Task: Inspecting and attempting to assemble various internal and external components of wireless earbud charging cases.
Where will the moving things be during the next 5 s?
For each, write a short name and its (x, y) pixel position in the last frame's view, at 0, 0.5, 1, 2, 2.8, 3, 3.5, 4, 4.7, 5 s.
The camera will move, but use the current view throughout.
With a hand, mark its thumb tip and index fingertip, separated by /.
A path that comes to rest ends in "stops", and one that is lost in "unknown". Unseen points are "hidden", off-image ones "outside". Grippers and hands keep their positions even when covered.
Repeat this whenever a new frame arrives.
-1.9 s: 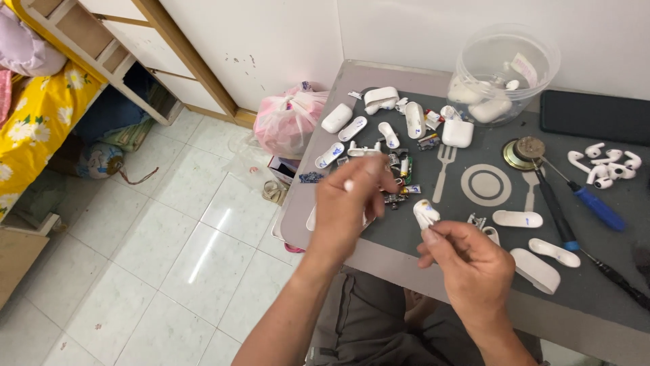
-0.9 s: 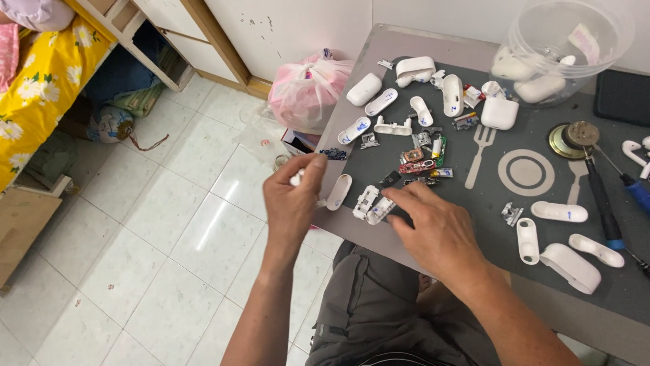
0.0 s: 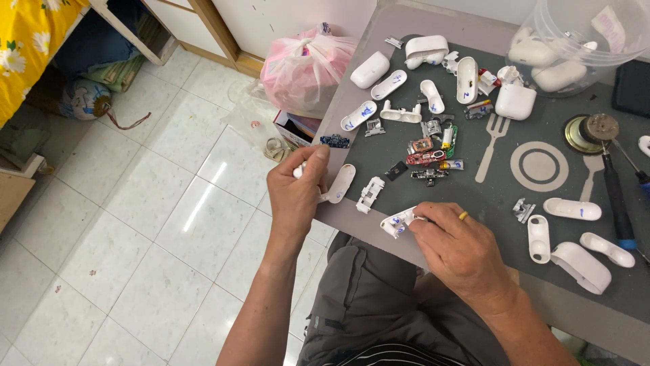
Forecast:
white plastic inner frame: (370, 194) (370, 194) (370, 194) (371, 195) (481, 242) (515, 247) (494, 229) (522, 243) (531, 237) (535, 238)
white inner frame with blue mark: (400, 222) (435, 198) (448, 189) (418, 179) stops
white oval lid with blue mark: (572, 209) (572, 209) (572, 209) (572, 209) (602, 203) (596, 211) stops
white lid liner with two hollows: (607, 249) (607, 249) (607, 249) (607, 249) (646, 259) (637, 254) stops
white earbud tray with holes: (538, 239) (538, 239) (538, 239) (538, 239) (572, 241) (581, 242) (574, 246) stops
white molded earbud holder: (321, 196) (304, 217) (331, 188) (383, 132) stops
white earbud holder with stems: (300, 171) (287, 190) (328, 166) (398, 125) stops
left hand: (325, 151)/(334, 160) (316, 174)/(320, 170) (405, 137)/(400, 119) (373, 204)/(371, 184) (476, 237)/(474, 232) (519, 229)/(496, 240) (512, 237)/(497, 225) (425, 164)/(430, 152) (411, 156)/(408, 165) (414, 157)/(411, 167)
right hand: (422, 215)/(416, 230) (438, 214)/(445, 197) (452, 209)/(453, 191) (446, 216)/(446, 204) (547, 234)/(548, 219) (583, 249)/(579, 244) (527, 266)/(529, 253) (513, 252)/(544, 257) (542, 249)/(535, 262) (518, 249)/(512, 253)

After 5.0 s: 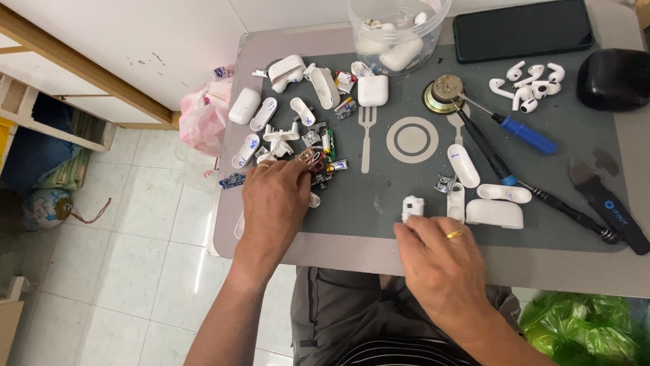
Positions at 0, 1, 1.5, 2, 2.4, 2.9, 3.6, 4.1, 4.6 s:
white plastic inner frame: (412, 210) (408, 198) stops
red circuit board with battery: (316, 161) (316, 161) (316, 161) (316, 161) (316, 161) (312, 165) (294, 172) (300, 188) (318, 212)
left hand: (300, 172)/(302, 182) (398, 210)/(401, 180) (396, 204)/(402, 178) (389, 230)/(388, 208) (309, 192)/(302, 185) (300, 174)/(298, 169) (283, 185)/(287, 179) (287, 200)/(289, 188) (308, 221)/(303, 207)
right hand: (402, 226)/(398, 231) (449, 235)/(441, 231) (448, 283)/(441, 273) (462, 308)/(455, 303) (493, 250)/(485, 237) (482, 260)/(476, 236) (475, 246)/(467, 238) (314, 215)/(319, 181) (320, 225)/(322, 194)

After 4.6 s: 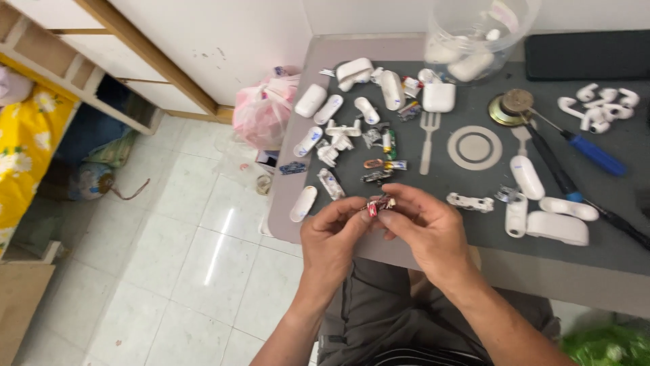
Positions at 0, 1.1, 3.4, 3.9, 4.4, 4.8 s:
white plastic inner frame: (470, 202) (470, 202) (470, 202) (470, 202) (465, 226) (462, 228)
red circuit board with battery: (379, 205) (484, 194) (473, 196) (472, 202) (441, 194) (440, 199)
left hand: (372, 212)/(367, 199) (467, 205)/(471, 194) (464, 205)/(470, 188) (461, 206)/(463, 200) (424, 195)/(427, 198) (422, 195)/(427, 201)
right hand: (380, 218)/(384, 189) (537, 237)/(552, 210) (398, 332)/(378, 330) (493, 240)/(494, 212) (463, 231)/(470, 209) (461, 232)/(466, 201)

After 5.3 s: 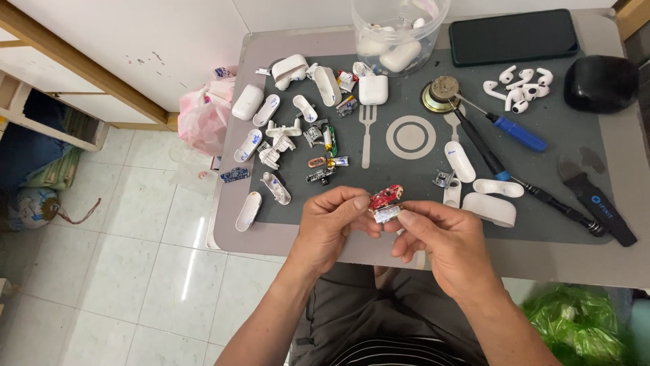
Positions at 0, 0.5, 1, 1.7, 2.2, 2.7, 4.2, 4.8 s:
white plastic inner frame: hidden hidden hidden (407, 221) (385, 219) (380, 212) (391, 219) (384, 228)
red circuit board with battery: (386, 200) (389, 204) (390, 212) (367, 204) (359, 201) (361, 201) (387, 211) (388, 209)
left hand: (367, 199)/(371, 199) (367, 208)/(375, 203) (380, 219)/(376, 223) (354, 201)/(364, 192) (350, 198)/(354, 185) (351, 198)/(353, 184) (377, 225)/(389, 201) (381, 222)/(391, 202)
right hand: (403, 217)/(395, 208) (406, 217)/(397, 206) (400, 218)/(395, 207) (416, 237)/(414, 200) (399, 202)/(390, 198) (390, 220)/(383, 206) (394, 224)/(392, 198) (394, 215)/(390, 203)

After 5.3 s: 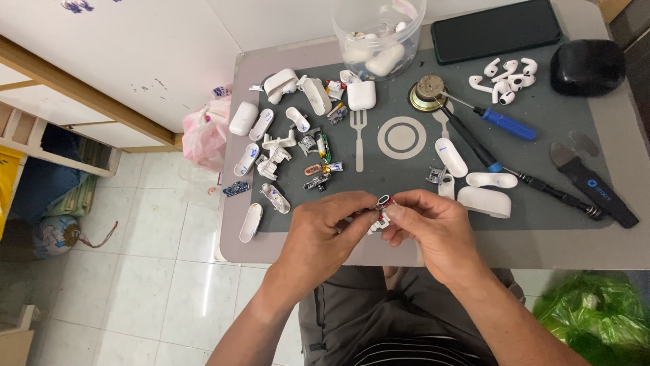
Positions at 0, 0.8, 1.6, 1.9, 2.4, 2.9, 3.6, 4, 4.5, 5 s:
white plastic inner frame: (379, 224) (387, 212) (390, 214) (380, 218) (369, 208) hidden hidden hidden hidden hidden
red circuit board with battery: (383, 204) (384, 206) (384, 223) (377, 213) (365, 203) (377, 200) (374, 198) (381, 193) (378, 205) (379, 202)
left hand: (375, 215)/(380, 198) (380, 230)/(386, 212) (384, 239)/(377, 213) (377, 229)/(376, 204) (366, 213)/(369, 196) (371, 206)/(371, 188) (375, 203)/(370, 191) (381, 205)/(378, 189) (377, 210)/(373, 199) (380, 210)/(372, 192)
right hand: (388, 211)/(386, 203) (395, 212)/(389, 195) (401, 219)/(398, 196) (394, 212)/(390, 195) (401, 215)/(399, 196) (397, 207)/(389, 185) (400, 225)/(388, 211) unknown

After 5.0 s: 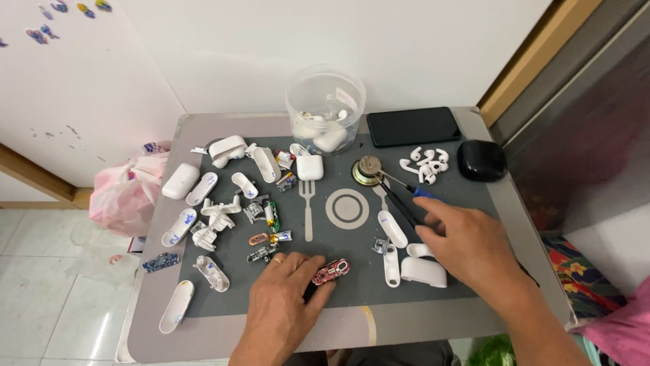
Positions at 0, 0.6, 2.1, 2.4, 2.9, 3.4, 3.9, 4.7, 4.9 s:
red circuit board with battery: (330, 271) (327, 267) (334, 262) (334, 263) (334, 260) (334, 261) (335, 259) (332, 263) (331, 264)
black screwdriver with blue cap: (401, 207) (463, 189) (432, 133) (424, 140) (432, 137) (432, 136) (436, 133) (425, 201) (424, 195)
left hand: (331, 280)/(323, 261) (328, 276)/(321, 257) (332, 270)/(328, 252) stops
right hand: (422, 231)/(416, 203) (466, 182)/(462, 178) (426, 132)/(441, 92) (416, 140)/(421, 107) (424, 136)/(432, 99) (425, 134)/(434, 99) (428, 129)/(441, 94) (429, 206)/(431, 196) (428, 203)/(431, 194)

